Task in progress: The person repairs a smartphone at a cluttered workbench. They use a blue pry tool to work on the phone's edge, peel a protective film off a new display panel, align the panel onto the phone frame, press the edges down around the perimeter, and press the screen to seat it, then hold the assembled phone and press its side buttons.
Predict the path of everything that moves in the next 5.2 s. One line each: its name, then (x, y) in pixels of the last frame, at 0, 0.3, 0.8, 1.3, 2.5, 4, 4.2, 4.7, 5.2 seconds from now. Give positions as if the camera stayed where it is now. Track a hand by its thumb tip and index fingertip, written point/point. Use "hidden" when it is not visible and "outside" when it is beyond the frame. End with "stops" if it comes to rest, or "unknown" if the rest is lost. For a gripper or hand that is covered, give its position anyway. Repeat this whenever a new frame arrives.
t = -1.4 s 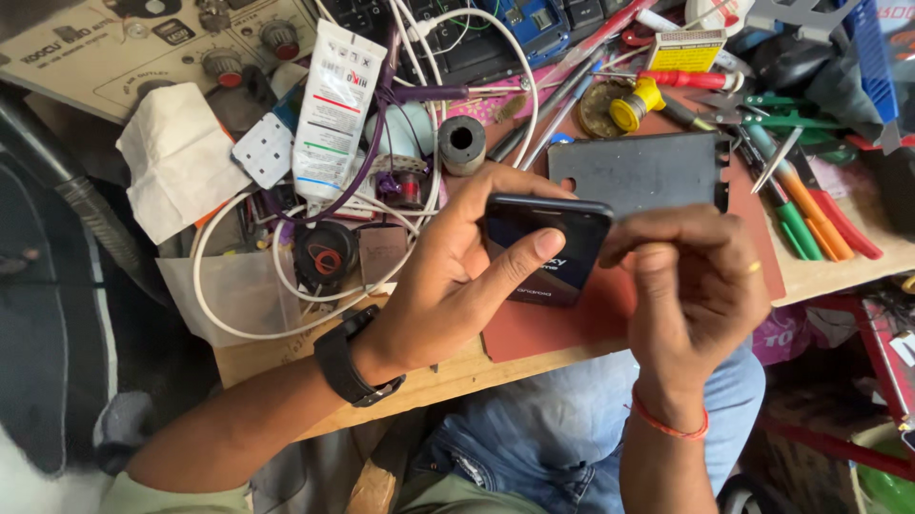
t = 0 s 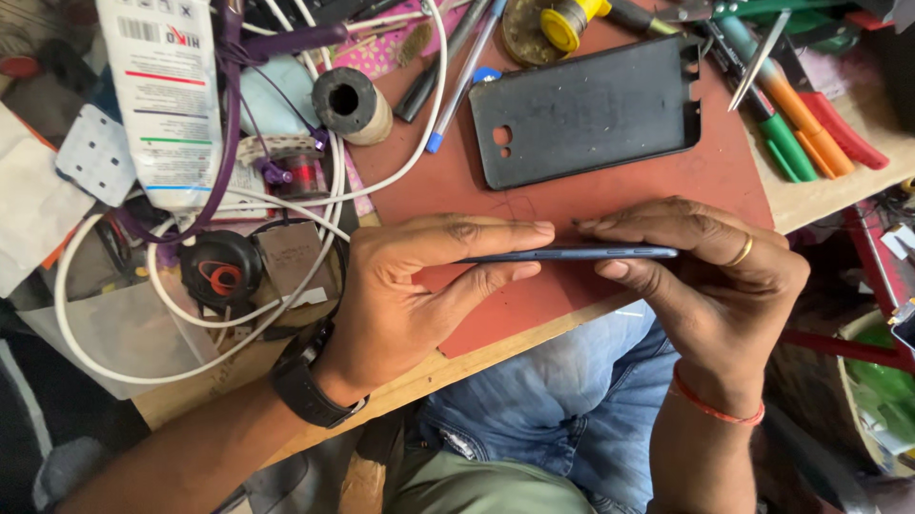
dark blue smartphone: (569, 254) (568, 256) (567, 256) (555, 261) (648, 275) (638, 267) (573, 269) (521, 198) (507, 201)
left hand: (515, 270)/(537, 231) (517, 272)/(536, 233) (518, 271)/(537, 235) (515, 270)/(533, 235) (643, 310)/(655, 255) (608, 284)/(619, 247) (547, 272)/(564, 236) (521, 200)/(509, 116) (521, 205)/(495, 98)
right hand: (600, 260)/(619, 229) (597, 263)/(620, 226) (619, 267)/(642, 223) (644, 270)/(664, 233) (646, 309)/(666, 261) (819, 195)/(785, 226) (647, 284)/(664, 233) (594, 269)/(597, 237) (599, 258)/(612, 238)

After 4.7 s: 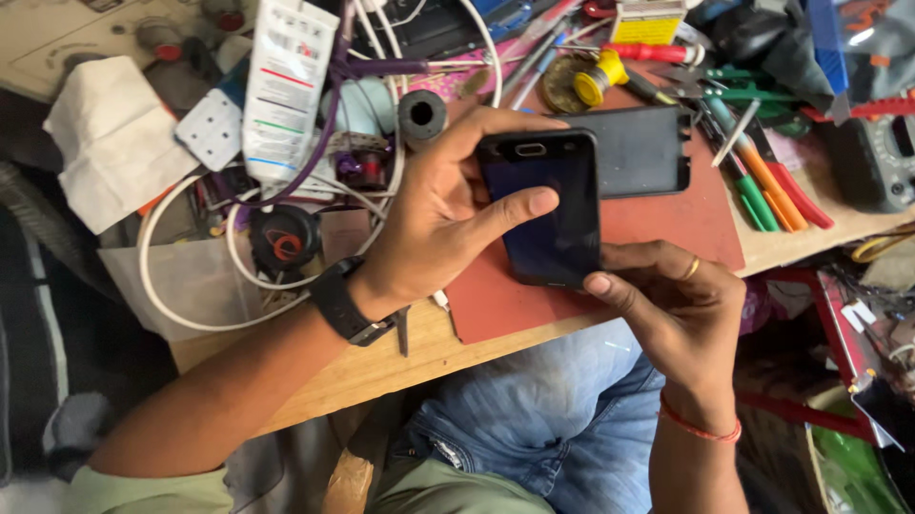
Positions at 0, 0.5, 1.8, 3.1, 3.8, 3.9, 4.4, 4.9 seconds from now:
dark blue smartphone: (545, 208) (533, 211) (514, 223) (511, 226) (517, 221) (517, 218) (532, 235) (579, 257)
left hand: (550, 202)/(548, 140) (552, 203)/(541, 126) (543, 226)/(533, 137) (543, 220)/(529, 144) (541, 208)/(524, 119) (540, 204)/(523, 119) (570, 239)/(556, 169) (584, 284)/(596, 242)
right hand: (595, 279)/(600, 253) (599, 271)/(611, 256) (672, 287)/(641, 296) (584, 248)/(595, 266) (731, 243)/(683, 271) (720, 275)/(678, 298) (577, 277)/(596, 263) (627, 267)/(657, 234)

